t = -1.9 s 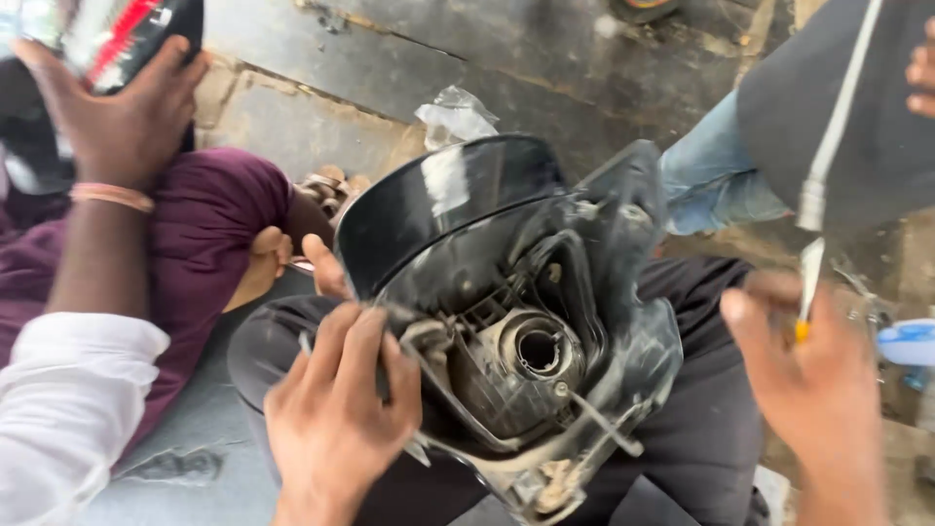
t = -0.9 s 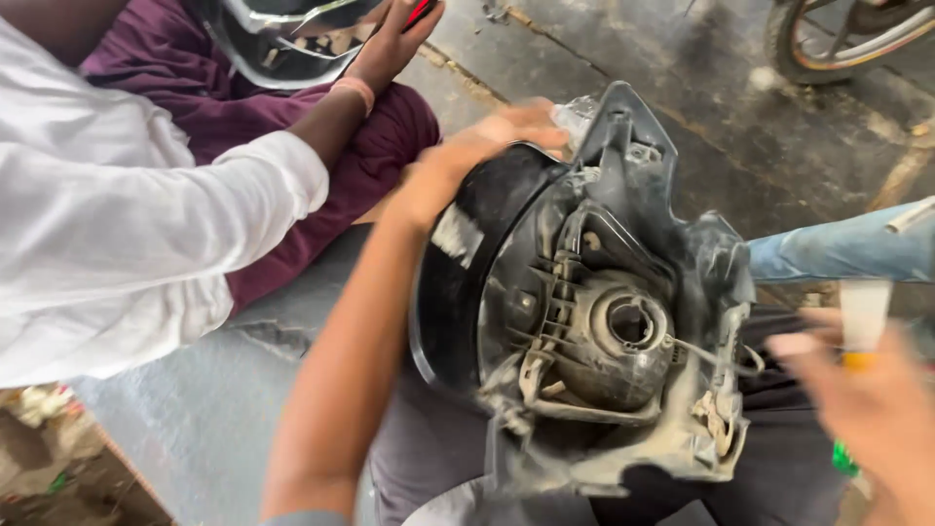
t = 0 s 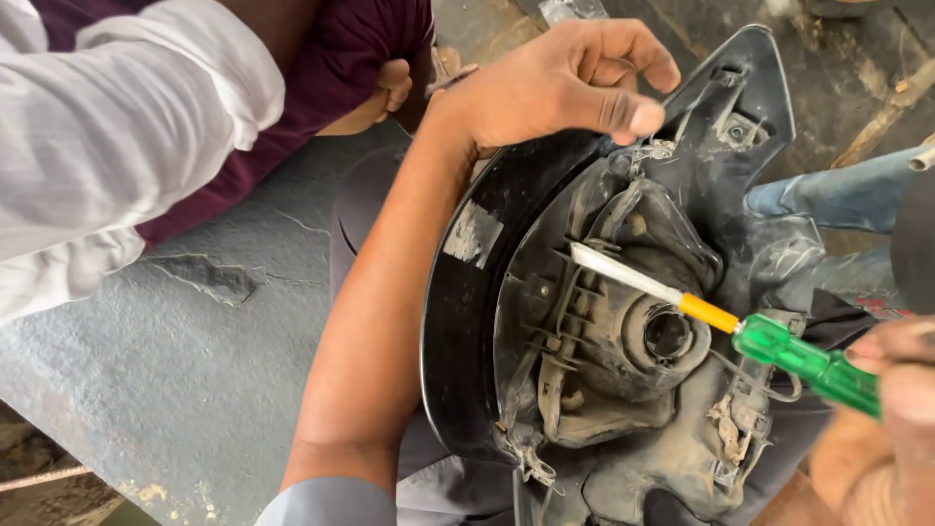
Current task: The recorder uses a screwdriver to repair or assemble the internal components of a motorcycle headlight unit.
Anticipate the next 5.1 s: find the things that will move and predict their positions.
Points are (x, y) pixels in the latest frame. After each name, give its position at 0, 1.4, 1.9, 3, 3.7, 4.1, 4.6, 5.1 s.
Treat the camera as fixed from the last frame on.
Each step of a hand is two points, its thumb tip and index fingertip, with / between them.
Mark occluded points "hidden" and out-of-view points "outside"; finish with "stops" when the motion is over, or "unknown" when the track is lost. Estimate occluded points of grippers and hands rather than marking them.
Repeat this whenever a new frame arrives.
black motorcycle headlight unit: (621, 314) (615, 288) (607, 288) (612, 297) (619, 287) (614, 290) (681, 320) (681, 320)
green-handled screwdriver: (738, 329) (617, 275) (600, 278) (601, 289) (610, 280) (596, 297) (623, 282) hidden
left hand: (652, 114)/(670, 89) (617, 174)/(639, 118) (608, 177)/(634, 120) (607, 172)/(630, 116) (615, 154)/(616, 117) (595, 152)/(596, 127) (722, 195)/(722, 103) (761, 316)/(727, 308)
right hand: (855, 349)/(868, 337) (779, 247)/(714, 274) (718, 306)/(697, 313) (727, 316)/(703, 337) (702, 270)/(668, 282) (694, 304)/(698, 343) (731, 264)/(686, 289) (679, 307)/(630, 290)

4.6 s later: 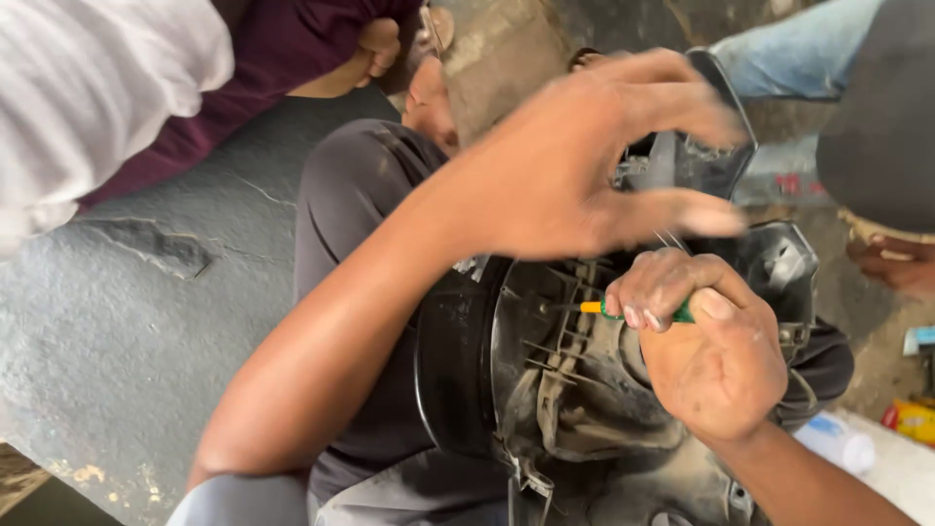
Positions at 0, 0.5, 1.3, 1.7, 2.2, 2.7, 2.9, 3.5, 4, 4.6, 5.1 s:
green-handled screwdriver: (605, 308) hidden hidden (599, 341) hidden hidden hidden hidden hidden (616, 340) (607, 339)
left hand: (718, 240)/(730, 143) (738, 363)/(705, 347) (573, 300)/(638, 235) (551, 338)/(570, 327) (545, 316)/(555, 304) (541, 329)/(559, 319) (544, 332)/(561, 320) (544, 331)/(562, 318) (548, 326)/(559, 315) (572, 352)/(584, 344) (582, 352)/(570, 333)
right hand: (715, 305)/(666, 323) (654, 330)/(607, 307) (641, 334)/(650, 366) (672, 357)/(653, 372) (633, 334)/(598, 336) (620, 348)/(593, 357) (630, 373)/(611, 392) (611, 368)/(589, 384) (625, 352)/(602, 369) (617, 349)/(581, 353) (629, 339)/(598, 348)

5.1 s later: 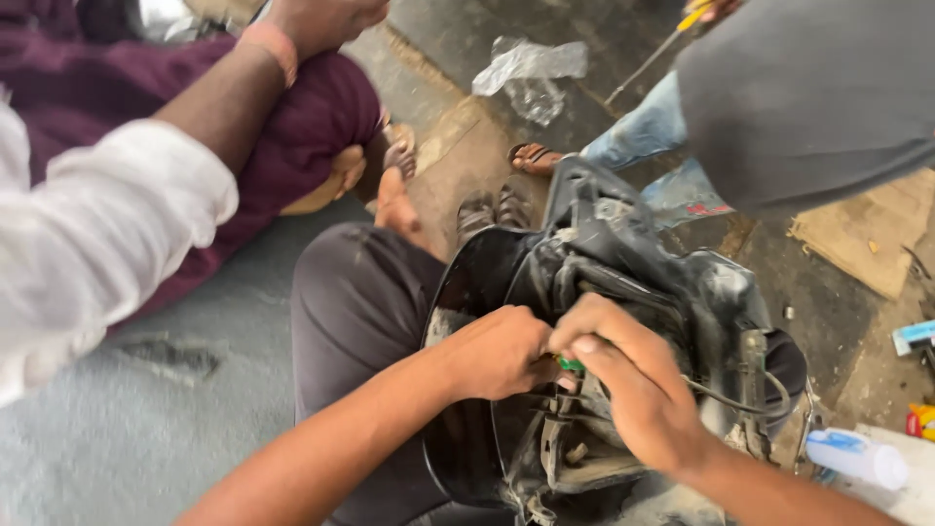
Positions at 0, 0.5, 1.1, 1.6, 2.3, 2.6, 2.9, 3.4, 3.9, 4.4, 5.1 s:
green-handled screwdriver: (568, 362) (564, 366) (611, 377) (601, 391) (601, 386) (569, 367) (566, 365) (561, 361) (562, 359) (599, 379) (566, 360)
left hand: (563, 380)/(550, 365) (575, 390)/(548, 371) (556, 381)/(584, 367) (562, 397)/(582, 363) (555, 391)/(585, 373) (561, 397)/(594, 369) (562, 398)/(575, 358) (571, 399)/(586, 368) (560, 388)/(593, 351) (557, 379)/(603, 351) (552, 379)/(585, 361)
right hand: (584, 358)/(564, 371) (587, 378)/(570, 383) (598, 391)/(582, 399) (582, 418)/(592, 421) (589, 399)/(575, 378) (604, 391)/(581, 373) (598, 414)/(606, 415) (606, 403)/(609, 413) (578, 410)/(592, 422) (587, 409)/(605, 425) (622, 414)/(595, 367)

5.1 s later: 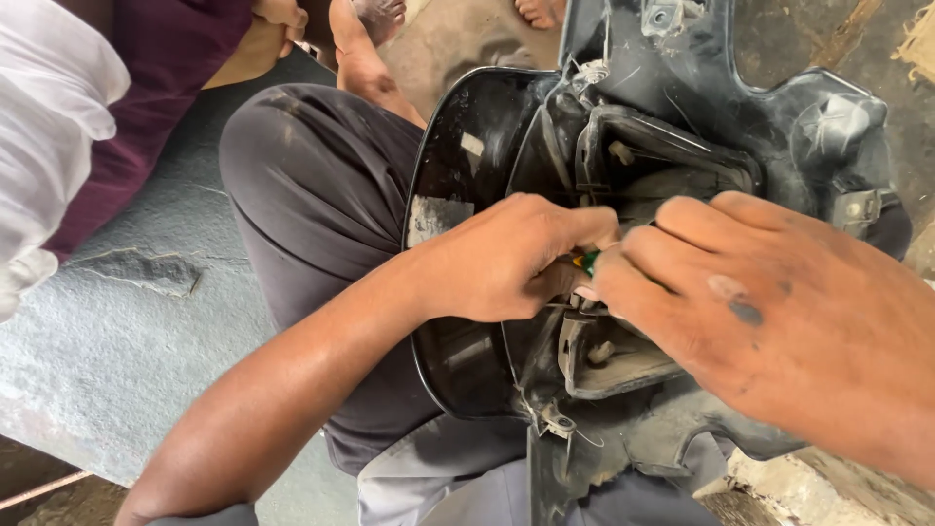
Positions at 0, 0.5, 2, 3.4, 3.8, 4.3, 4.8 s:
green-handled screwdriver: (587, 260) (599, 265) (585, 272) (599, 276) (587, 276) (585, 277) hidden
left hand: (571, 285)/(613, 259) (556, 292)/(626, 250) (582, 293)/(581, 252) (588, 303)/(625, 255) (592, 307)/(601, 254) (592, 307)/(606, 259) (596, 305)/(621, 247)
right hand: (663, 323)/(626, 266) (656, 326)/(604, 267) (613, 334)/(634, 242) (622, 327)/(628, 257) (612, 321)/(630, 273) (618, 330)/(643, 259) (617, 356)/(612, 271)

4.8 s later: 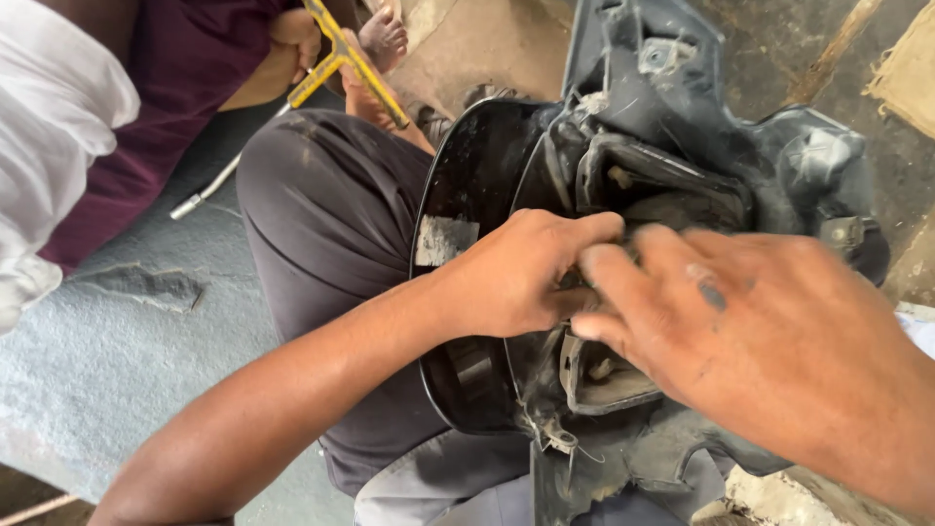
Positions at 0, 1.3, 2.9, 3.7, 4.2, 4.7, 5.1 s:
black motorcycle headlight unit: (628, 270) (613, 276) hidden (642, 354) (602, 404) (624, 410) (596, 386)
green-handled screwdriver: hidden (726, 385) (702, 474) (730, 437) (769, 387) (582, 419) (576, 398)
left hand: (592, 302)/(613, 247) (567, 290)/(561, 269) unknown
right hand: (613, 348)/(606, 269) (764, 428)/(762, 383) (688, 478)/(692, 490) unknown

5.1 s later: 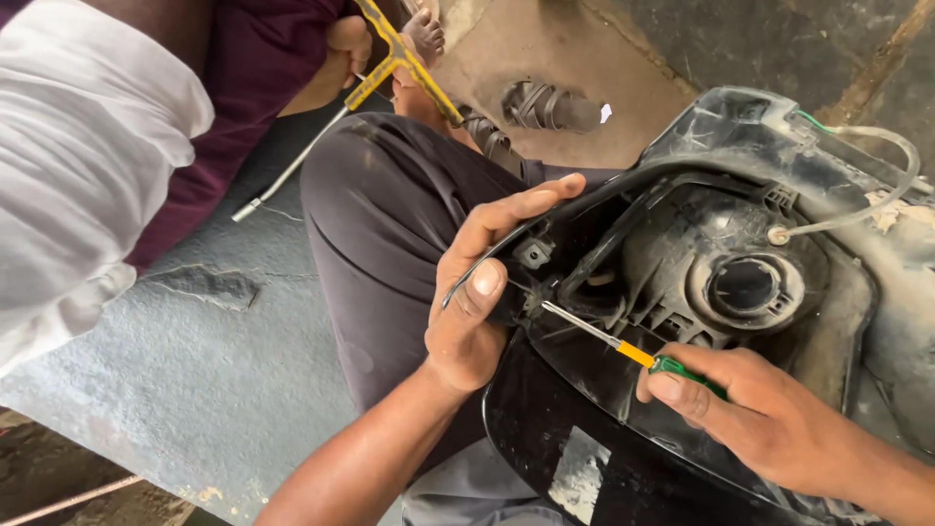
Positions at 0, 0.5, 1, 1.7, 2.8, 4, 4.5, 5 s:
black motorcycle headlight unit: (716, 314) (700, 304) (686, 292) (612, 298) (709, 275) (799, 345) stops
green-handled screwdriver: (654, 362) (649, 358) (677, 331) (645, 356) (711, 384) (737, 430) hidden hidden
left hand: (489, 269)/(550, 208) (495, 274)/(554, 220) (497, 271)/(545, 225) (459, 281)/(527, 232) (560, 516)/(561, 395) outside/(902, 335) (852, 375)/(813, 371) (823, 381)/(789, 360)
right hand: (658, 378)/(657, 396) (646, 361)/(670, 423) (656, 351)/(692, 327) (650, 362)/(697, 417) (787, 350)/(777, 340) (812, 332)/(783, 326) (761, 369)/(732, 357) (772, 365)/(734, 352)

